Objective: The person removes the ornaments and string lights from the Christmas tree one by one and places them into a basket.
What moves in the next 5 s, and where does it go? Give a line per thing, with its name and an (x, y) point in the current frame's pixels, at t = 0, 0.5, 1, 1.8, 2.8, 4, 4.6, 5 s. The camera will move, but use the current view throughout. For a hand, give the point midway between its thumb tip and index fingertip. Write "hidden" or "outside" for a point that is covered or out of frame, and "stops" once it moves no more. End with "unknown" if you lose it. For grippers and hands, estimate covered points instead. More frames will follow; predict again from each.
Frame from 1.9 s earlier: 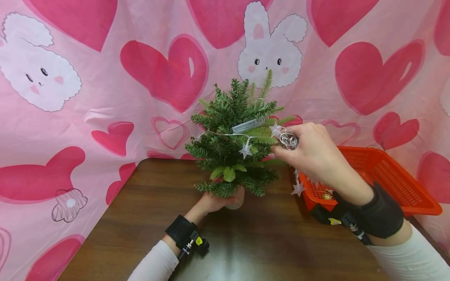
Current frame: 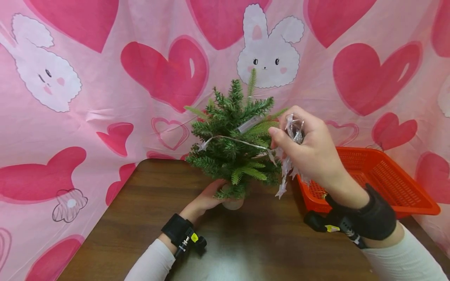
star string lights with battery box: (292, 137) (276, 143) (271, 146) (276, 140) (278, 137) (266, 145) (261, 155) (259, 156)
right hand: (275, 132) (255, 146) (256, 156) (265, 145) (261, 138) (246, 148) (252, 161) (254, 164)

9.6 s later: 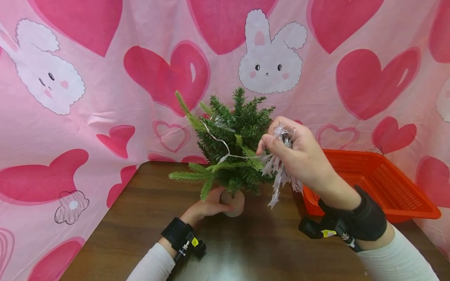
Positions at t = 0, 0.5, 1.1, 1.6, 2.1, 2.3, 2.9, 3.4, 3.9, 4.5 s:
star string lights with battery box: (281, 144) (284, 141) (294, 142) (290, 147) (307, 142) (311, 141) (292, 137) (285, 132) (286, 136) (286, 131)
right hand: (267, 140) (264, 142) (270, 153) (277, 159) (287, 153) (290, 149) (268, 138) (271, 133) (267, 144) (268, 134)

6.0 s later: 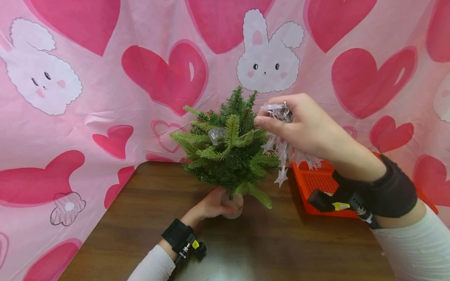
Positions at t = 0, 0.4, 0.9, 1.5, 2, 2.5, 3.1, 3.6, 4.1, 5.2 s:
star string lights with battery box: (281, 117) (279, 119) (277, 119) (268, 120) (268, 117) (267, 116) (277, 106) (284, 108) (292, 111) (282, 155)
right hand: (258, 124) (265, 133) (261, 133) (256, 128) (260, 130) (258, 127) (253, 120) unknown

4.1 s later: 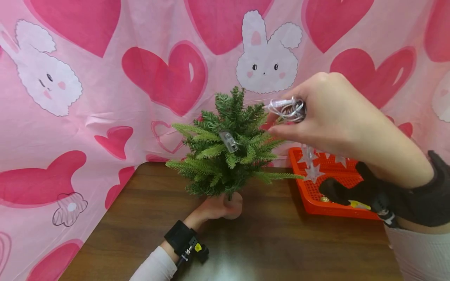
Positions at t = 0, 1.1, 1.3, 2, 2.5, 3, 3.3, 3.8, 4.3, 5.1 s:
star string lights with battery box: (290, 111) (281, 155) (278, 152) (274, 144) (267, 145) (260, 147) (258, 149) (259, 146) (269, 141) (293, 147)
left hand: (232, 203) (241, 202) (241, 203) (240, 197) (241, 203) stops
right hand: (273, 130) (268, 155) (264, 153) (259, 147) (254, 152) (260, 158) (258, 160) (259, 151) (262, 145) (282, 147)

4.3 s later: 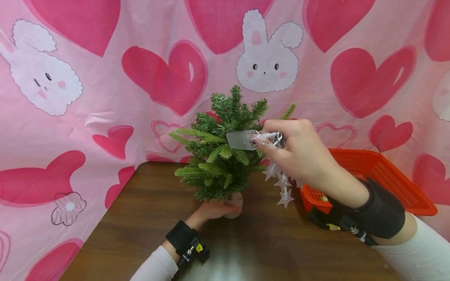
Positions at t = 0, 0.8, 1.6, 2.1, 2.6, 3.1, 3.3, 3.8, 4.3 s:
star string lights with battery box: (267, 141) (291, 148) (339, 163) (349, 159) (347, 152) (340, 151) (338, 152) (337, 165) (338, 174)
right hand: (260, 145) (279, 147) (326, 155) (339, 148) (340, 144) (334, 143) (332, 143) (333, 155) (335, 164)

